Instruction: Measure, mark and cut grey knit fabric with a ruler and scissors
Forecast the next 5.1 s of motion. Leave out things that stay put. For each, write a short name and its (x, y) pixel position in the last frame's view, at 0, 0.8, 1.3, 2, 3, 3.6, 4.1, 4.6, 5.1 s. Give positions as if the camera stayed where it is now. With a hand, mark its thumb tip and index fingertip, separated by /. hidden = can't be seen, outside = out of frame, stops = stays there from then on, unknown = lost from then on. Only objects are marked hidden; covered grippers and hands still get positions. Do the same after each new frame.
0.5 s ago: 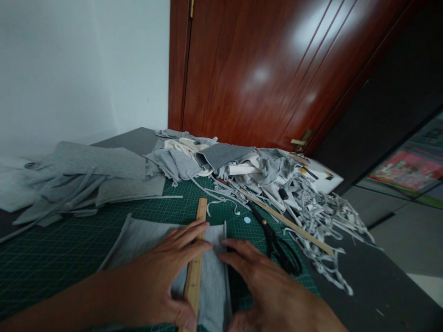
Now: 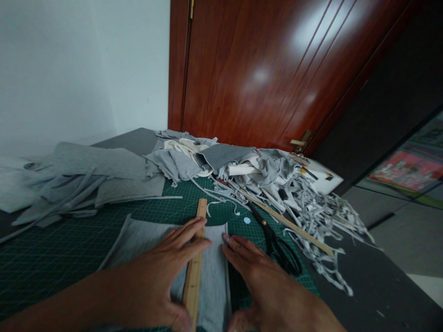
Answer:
wooden ruler: (195, 267) (204, 271) (209, 266) (218, 266) (213, 270) stops
left hand: (190, 328)/(211, 243) (184, 321)/(221, 229) (195, 268)/(220, 248) (200, 280)/(217, 249) outside/(221, 256) outside/(225, 259) outside/(223, 259) outside/(223, 259) outside/(224, 241)
right hand: outside/(223, 248) outside/(220, 243) outside/(220, 246) outside/(217, 237) outside/(216, 234) outside/(215, 237) outside/(216, 236) outside/(215, 238) outside/(213, 241)

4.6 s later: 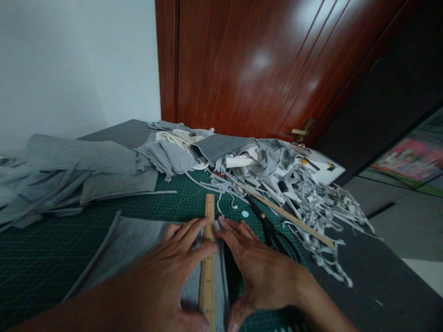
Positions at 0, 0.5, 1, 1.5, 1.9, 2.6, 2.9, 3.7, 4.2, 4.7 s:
light blue round tailor's chalk: (245, 214) (245, 214) (245, 214) (245, 214) (245, 214) (243, 214) (238, 227) (212, 288) (217, 324) (217, 329)
left hand: outside/(219, 256) outside/(220, 238) outside/(220, 237) outside/(218, 257) (207, 329)/(218, 253) (203, 329)/(218, 253) (203, 331)/(218, 254) outside/(212, 267) outside/(218, 254) outside/(216, 248)
right hand: outside/(210, 234) outside/(209, 237) outside/(216, 224) outside/(214, 227) (226, 315)/(218, 226) (243, 216)/(244, 215) (242, 217)/(243, 216) (212, 297)/(207, 301) outside/(218, 325) outside

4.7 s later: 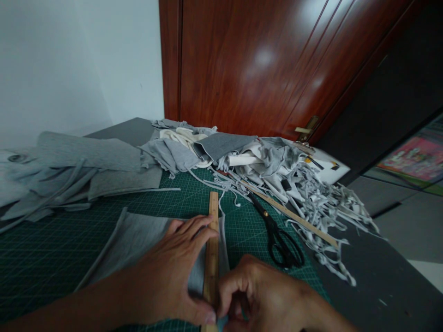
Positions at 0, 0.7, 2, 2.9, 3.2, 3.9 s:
wooden ruler: (212, 263) (212, 263) (212, 265) (212, 262) (212, 262) (180, 259)
light blue round tailor's chalk: (221, 322) (220, 324) hidden (213, 215) (237, 215) (254, 203)
left hand: (203, 326)/(220, 245) (203, 326)/(216, 243) (210, 322)/(220, 247) (207, 326)/(220, 234) (205, 326)/(220, 240) (188, 264)/(198, 254)
right hand: outside outside (215, 257)/(221, 245) (209, 219)/(215, 213) (237, 218)/(237, 215) (230, 237)/(228, 251)

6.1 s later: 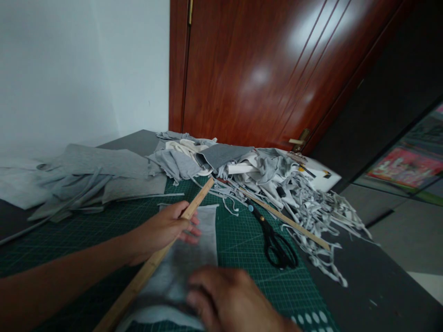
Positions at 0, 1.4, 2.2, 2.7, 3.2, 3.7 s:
wooden ruler: (161, 253) (190, 259) (189, 260) (190, 263) (196, 263) (203, 266)
grey knit fabric piece: (181, 264) (193, 263) (193, 262) stops
left hand: (202, 224)/(199, 220) (212, 228)/(210, 215) (208, 234)/(207, 211) (205, 233)/(211, 213) (195, 235)/(210, 220) (173, 278)/(207, 243)
right hand: (196, 286)/(191, 285) (204, 208)/(206, 203) (216, 218)/(219, 216) (195, 303)/(184, 266) (194, 319)/(180, 280) (202, 331)/(179, 287)

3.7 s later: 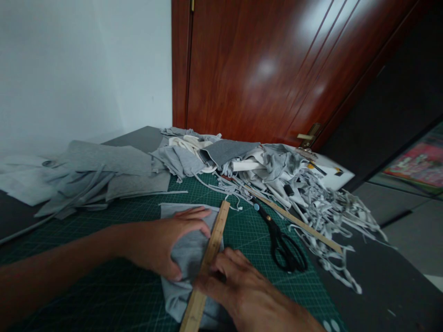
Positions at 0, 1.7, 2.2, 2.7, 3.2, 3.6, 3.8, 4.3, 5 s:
wooden ruler: (207, 267) (209, 261) (203, 259) (201, 261) (204, 259) (211, 258) (210, 259) (204, 257) (205, 258)
grey knit fabric piece: (194, 260) (191, 258) (182, 260) stops
left hand: (176, 279)/(211, 243) (200, 280)/(220, 220) (160, 316)/(209, 221) (201, 226)/(214, 212) (215, 216)/(216, 204) (216, 220)/(225, 212) (217, 225)/(225, 218) (214, 227)/(222, 208) (216, 230)/(225, 221)
right hand: outside/(182, 289) (192, 279)/(187, 245) (192, 304)/(183, 258) (185, 297)/(182, 257) (183, 294)/(185, 255) (217, 294)/(196, 261) (230, 213)/(220, 210) (220, 206)/(218, 206) (221, 202)/(224, 198)

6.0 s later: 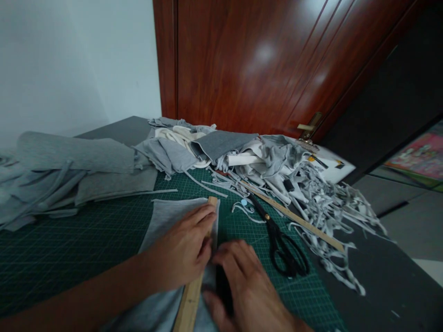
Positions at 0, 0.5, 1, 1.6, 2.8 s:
wooden ruler: (198, 267) (198, 268) (199, 269) (201, 270) (205, 273)
left hand: (206, 239)/(220, 216) (211, 239)/(221, 212) (213, 237)/(221, 212) (209, 234)/(216, 222) (214, 233)/(217, 218)
right hand: (214, 290)/(208, 267) outside/(211, 295) (223, 310)/(210, 295) (219, 227)/(212, 222) outside

